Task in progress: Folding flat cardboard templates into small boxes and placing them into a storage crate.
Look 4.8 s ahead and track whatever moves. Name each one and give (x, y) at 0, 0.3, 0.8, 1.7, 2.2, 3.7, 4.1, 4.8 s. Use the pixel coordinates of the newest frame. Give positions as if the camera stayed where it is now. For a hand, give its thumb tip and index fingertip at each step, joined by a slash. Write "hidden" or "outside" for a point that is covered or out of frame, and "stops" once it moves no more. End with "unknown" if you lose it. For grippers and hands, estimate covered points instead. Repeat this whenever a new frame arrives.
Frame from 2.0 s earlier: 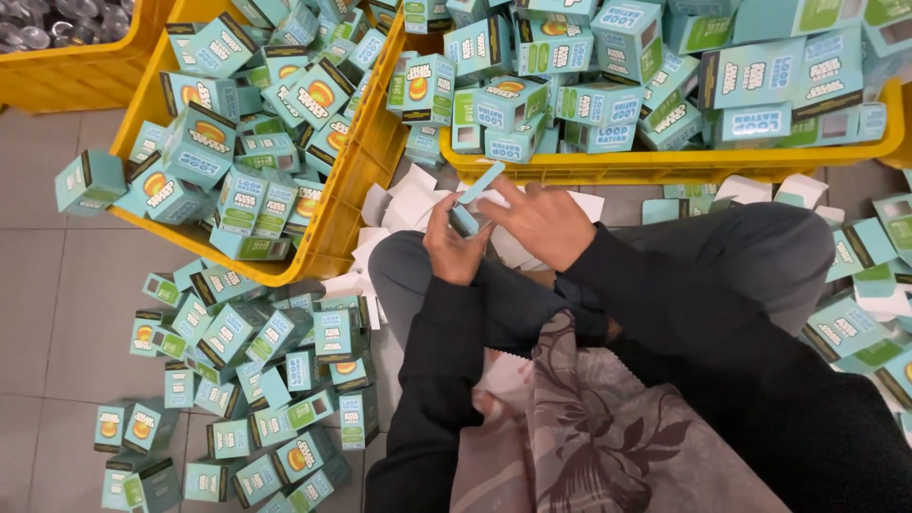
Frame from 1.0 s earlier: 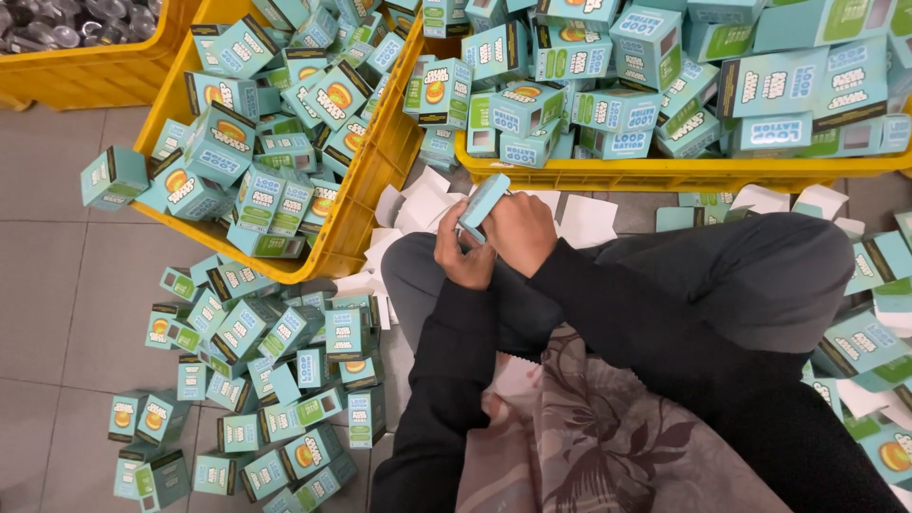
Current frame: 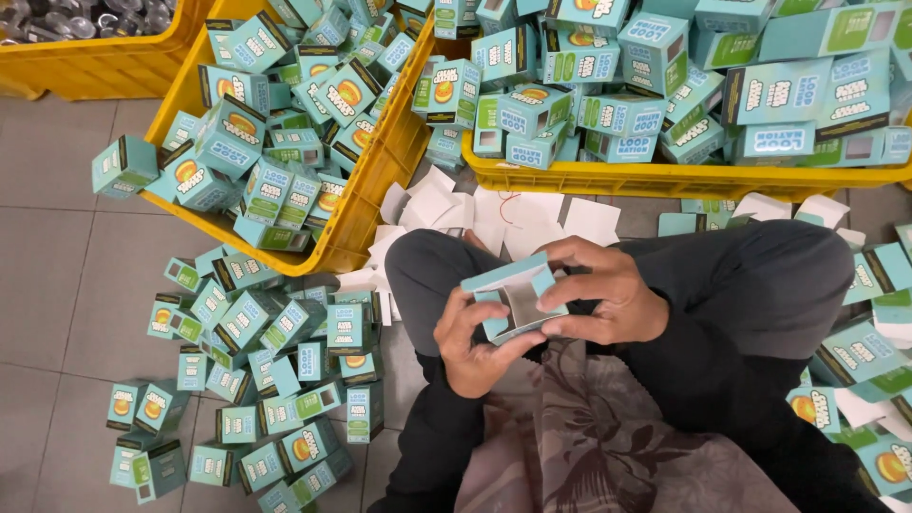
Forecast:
teal printed cardboard box: (514, 298) (512, 297) (513, 294) (506, 291) (501, 287) (522, 285) (526, 286) (636, 288)
left hand: (550, 337)/(507, 314) (561, 342)/(490, 272) (553, 319)/(470, 271) (554, 305)/(482, 273) (548, 300)/(476, 281) (546, 313)/(489, 253) (548, 317)/(491, 254) (652, 295)/(630, 219)
right hand: (544, 326)/(543, 308) (526, 313)/(546, 296) (531, 269)/(514, 258) (518, 299)/(502, 275) (513, 296)/(507, 271) (517, 283)/(512, 269) (519, 281)/(510, 267) (636, 275)/(639, 257)

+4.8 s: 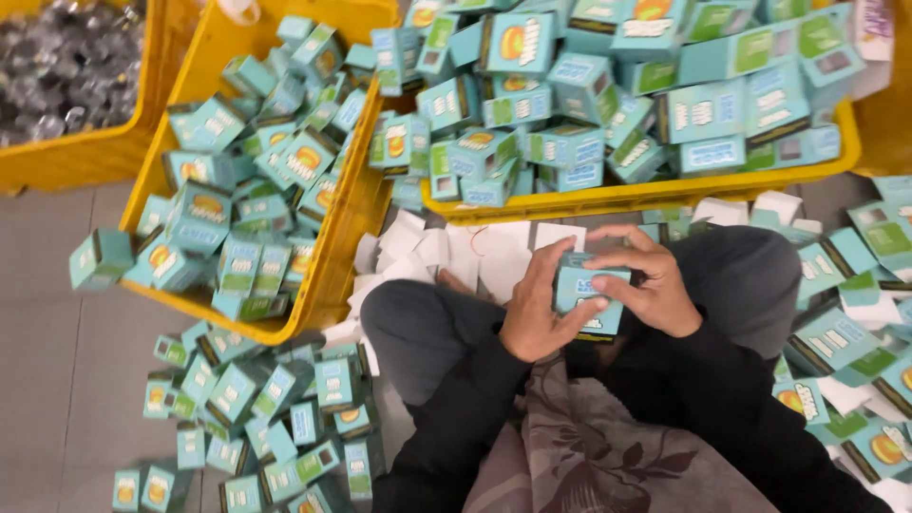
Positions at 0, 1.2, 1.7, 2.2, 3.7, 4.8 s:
teal printed cardboard box: (590, 296) (601, 261) hidden hidden hidden hidden
teal printed cardboard box: hidden (846, 290) (846, 290) (848, 309) (652, 307) (680, 300)
left hand: (603, 301)/(572, 234) (619, 307)/(589, 220) unknown
right hand: (590, 285)/(590, 268) (655, 281)/(669, 257) (905, 339)/outside (820, 297)/(805, 284) (665, 292)/(678, 264) (705, 275)/(690, 261)

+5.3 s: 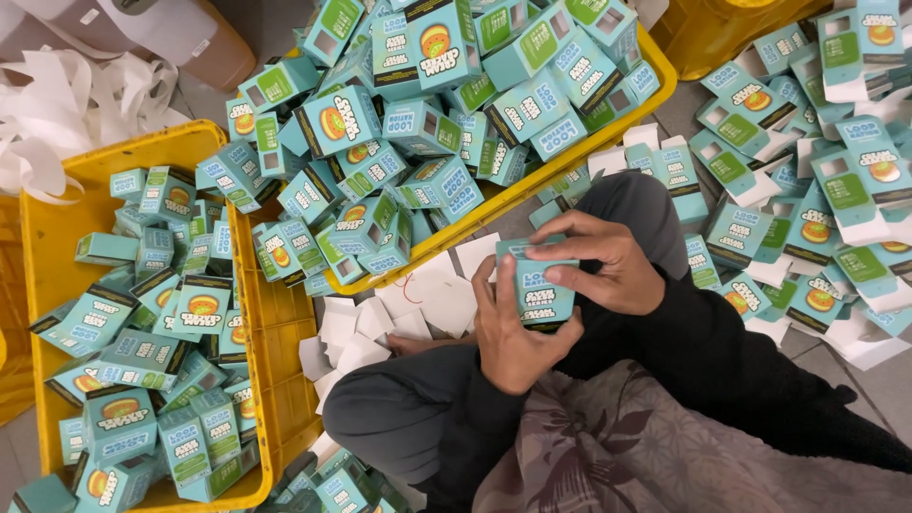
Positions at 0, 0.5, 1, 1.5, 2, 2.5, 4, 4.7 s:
teal printed cardboard box: (539, 282) (560, 283) (540, 285) (565, 251) (549, 251) (404, 218) (448, 216) (542, 253)
white cardboard insert: hidden hidden hidden hidden hidden (476, 248) (668, 198) (664, 211)
left hand: (574, 306)/(505, 250) (561, 303)/(488, 238) (483, 256)/(506, 227) (490, 260)/(545, 247) (560, 286)/(502, 228) (415, 233)/(357, 234) (473, 231)/(419, 214) (547, 279)/(514, 232)
right hand: (550, 269)/(532, 254) (558, 237)/(549, 213) (581, 271)/(561, 247) (592, 274)/(601, 211) (600, 268)/(596, 184) (480, 278)/(470, 262) (667, 221)/(679, 191) (661, 238)/(684, 189)

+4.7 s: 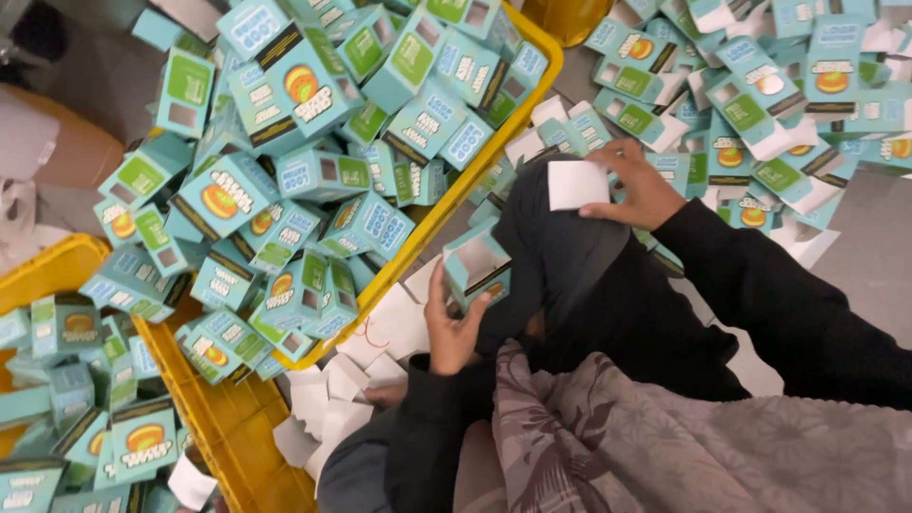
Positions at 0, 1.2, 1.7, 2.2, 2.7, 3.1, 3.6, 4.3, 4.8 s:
teal printed cardboard box: (477, 266) (467, 258) (468, 270) (481, 274) (578, 259) (661, 201) (602, 226) (515, 256) (477, 291)
white cardboard insert: (577, 185) (501, 259) (495, 268) (489, 277) hidden hidden hidden hidden hidden
left hand: (489, 292)/(444, 255) (471, 282)/(447, 268) (470, 281)/(454, 274) (508, 299)/(446, 269) (588, 286)/(534, 252) (650, 247)/(595, 199) (601, 245)/(576, 242) (532, 268)/(496, 285) (522, 310)/(466, 286)
right hand: (583, 212)/(588, 158) (507, 253)/(505, 239) (488, 266)/(500, 283) (508, 282)/(505, 243) (590, 265)/(574, 242) (660, 217)/(634, 185) (597, 231)/(608, 240) (514, 259)/(530, 260) (522, 290)/(495, 262)

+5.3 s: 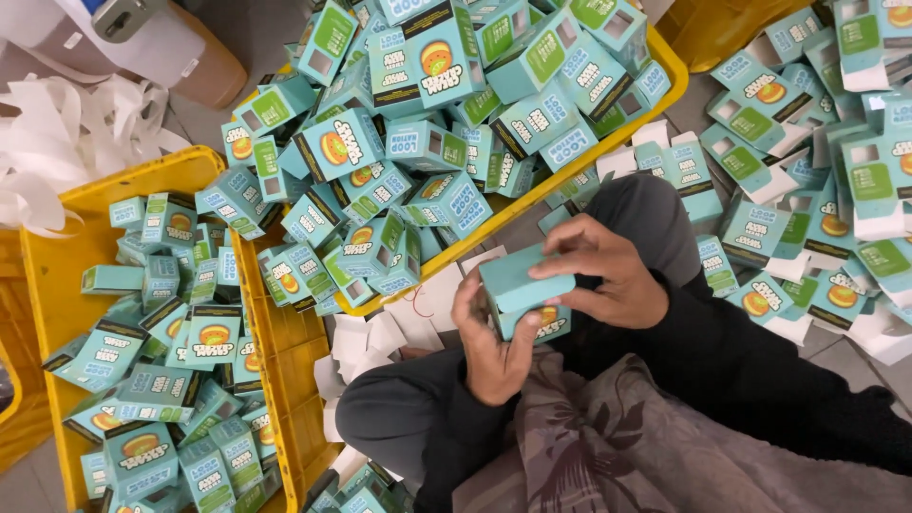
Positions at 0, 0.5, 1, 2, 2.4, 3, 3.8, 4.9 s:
teal printed cardboard box: (527, 294) (527, 306) (514, 314) (446, 306) (85, 419) (183, 389) stops
teal printed cardboard box: (690, 178) (690, 178) (690, 178) (690, 178) (690, 178) (688, 171) (613, 208) (542, 239)
left hand: (532, 314)/(478, 277) (548, 323)/(486, 271) (522, 308)/(489, 269) (436, 296)/(405, 268) (103, 411)/(24, 482) (342, 268)/(278, 280) (554, 295)/(535, 224) (498, 251)/(519, 238)
right hand: (548, 296)/(538, 262) (550, 264)/(534, 262) (538, 314)/(513, 264) (540, 274)/(538, 198) (544, 287)/(528, 258) (670, 192)/(706, 177) (623, 204)/(617, 201) (572, 237)/(541, 229)

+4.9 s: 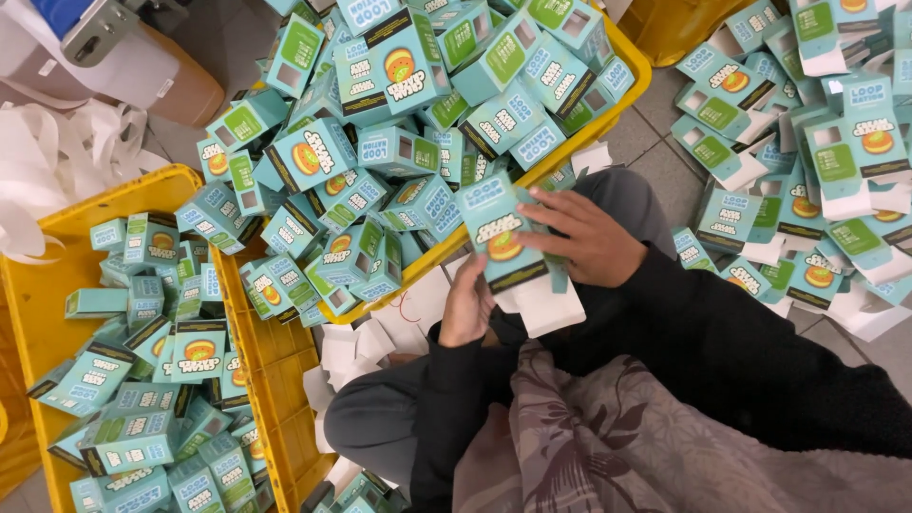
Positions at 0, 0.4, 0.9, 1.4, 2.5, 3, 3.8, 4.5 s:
teal printed cardboard box: (509, 242) (540, 247) (531, 248) (544, 256) (555, 278) (561, 282) (551, 280) (526, 277)
left hand: (477, 253)/(498, 238) (548, 286)/(489, 222) (524, 269)/(497, 218) (548, 283)/(496, 237) (592, 300)/(471, 247) (595, 302)/(470, 262) (592, 297)/(481, 255) (562, 289)/(509, 260)
right hand: (548, 235)/(515, 229) (555, 279)/(545, 233) (551, 251)/(575, 185) (558, 252)/(562, 185) (579, 274)/(557, 249) (577, 257)/(564, 247) (581, 282)/(553, 246) (540, 281)/(524, 260)

